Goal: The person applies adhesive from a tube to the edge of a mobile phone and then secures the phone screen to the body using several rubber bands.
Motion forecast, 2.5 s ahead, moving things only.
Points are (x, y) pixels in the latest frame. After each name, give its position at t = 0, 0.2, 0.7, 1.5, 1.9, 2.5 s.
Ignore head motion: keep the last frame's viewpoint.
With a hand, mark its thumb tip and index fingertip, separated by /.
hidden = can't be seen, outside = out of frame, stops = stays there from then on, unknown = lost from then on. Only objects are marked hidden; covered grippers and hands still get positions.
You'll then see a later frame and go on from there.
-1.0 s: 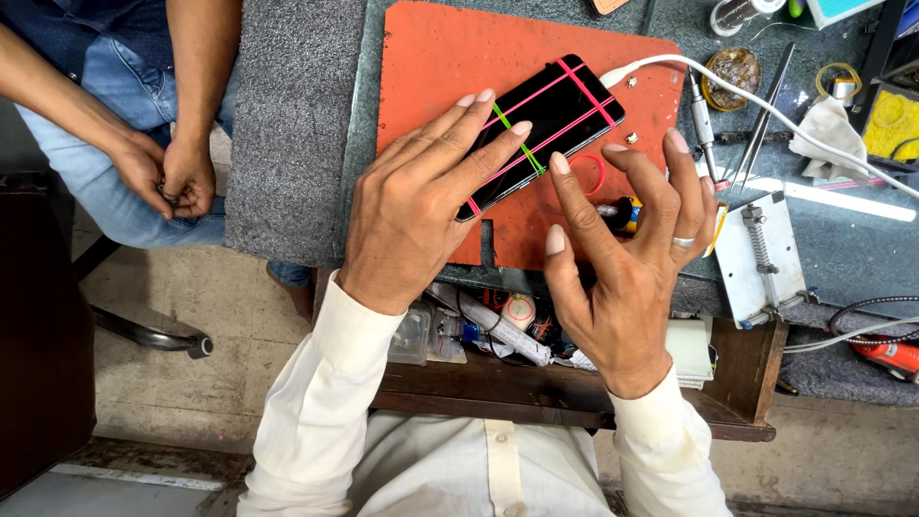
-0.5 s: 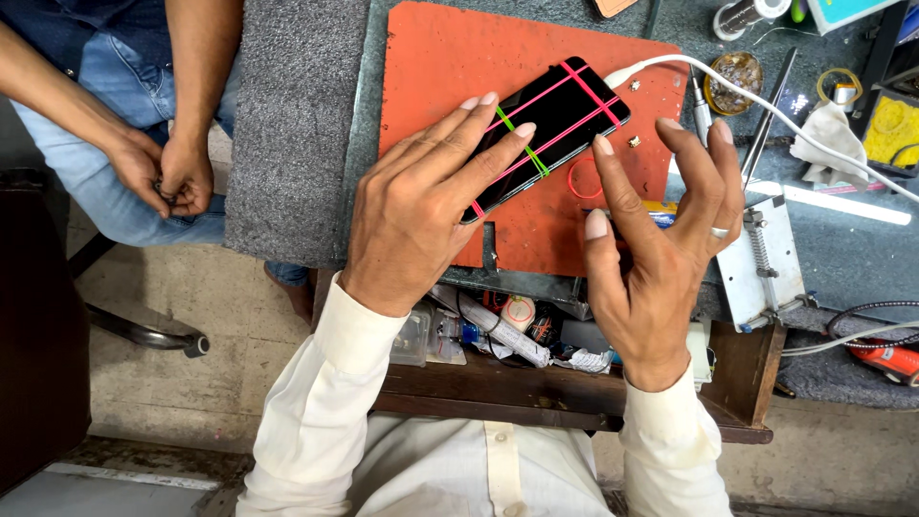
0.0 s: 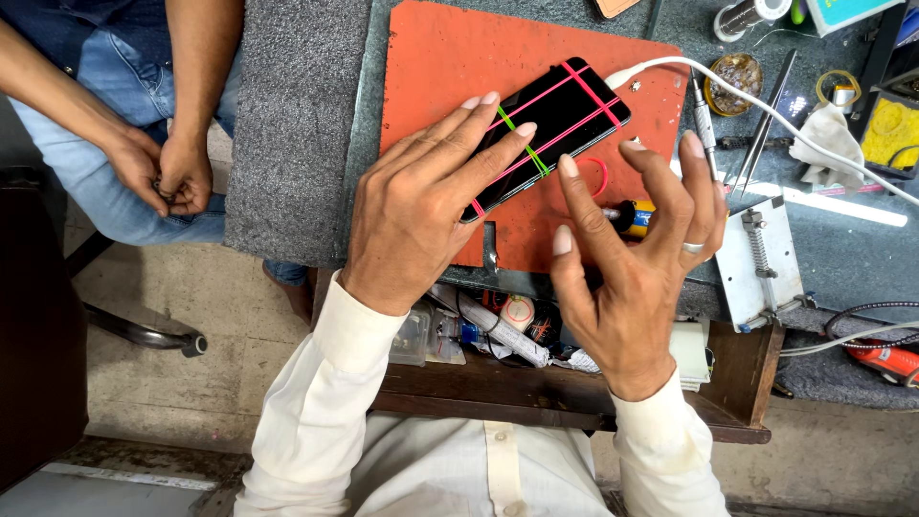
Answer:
black phone with rubber bands: (534, 138) (533, 137) (536, 137) (523, 144) (518, 142) (542, 162)
yellow adhesive tube: (646, 218) (646, 218) (646, 218) (646, 218) (686, 240) (687, 267)
left hand: (492, 188)/(524, 123) (490, 188)/(524, 123) (488, 193)/(523, 124) (526, 211)/(504, 112) (511, 198)/(461, 117) (501, 188)/(503, 156)
right hand: (564, 235)/(557, 174) (563, 242)/(548, 184) (552, 245)/(540, 187) (677, 217)/(730, 149) (675, 237)/(708, 173) (667, 264)/(697, 233)

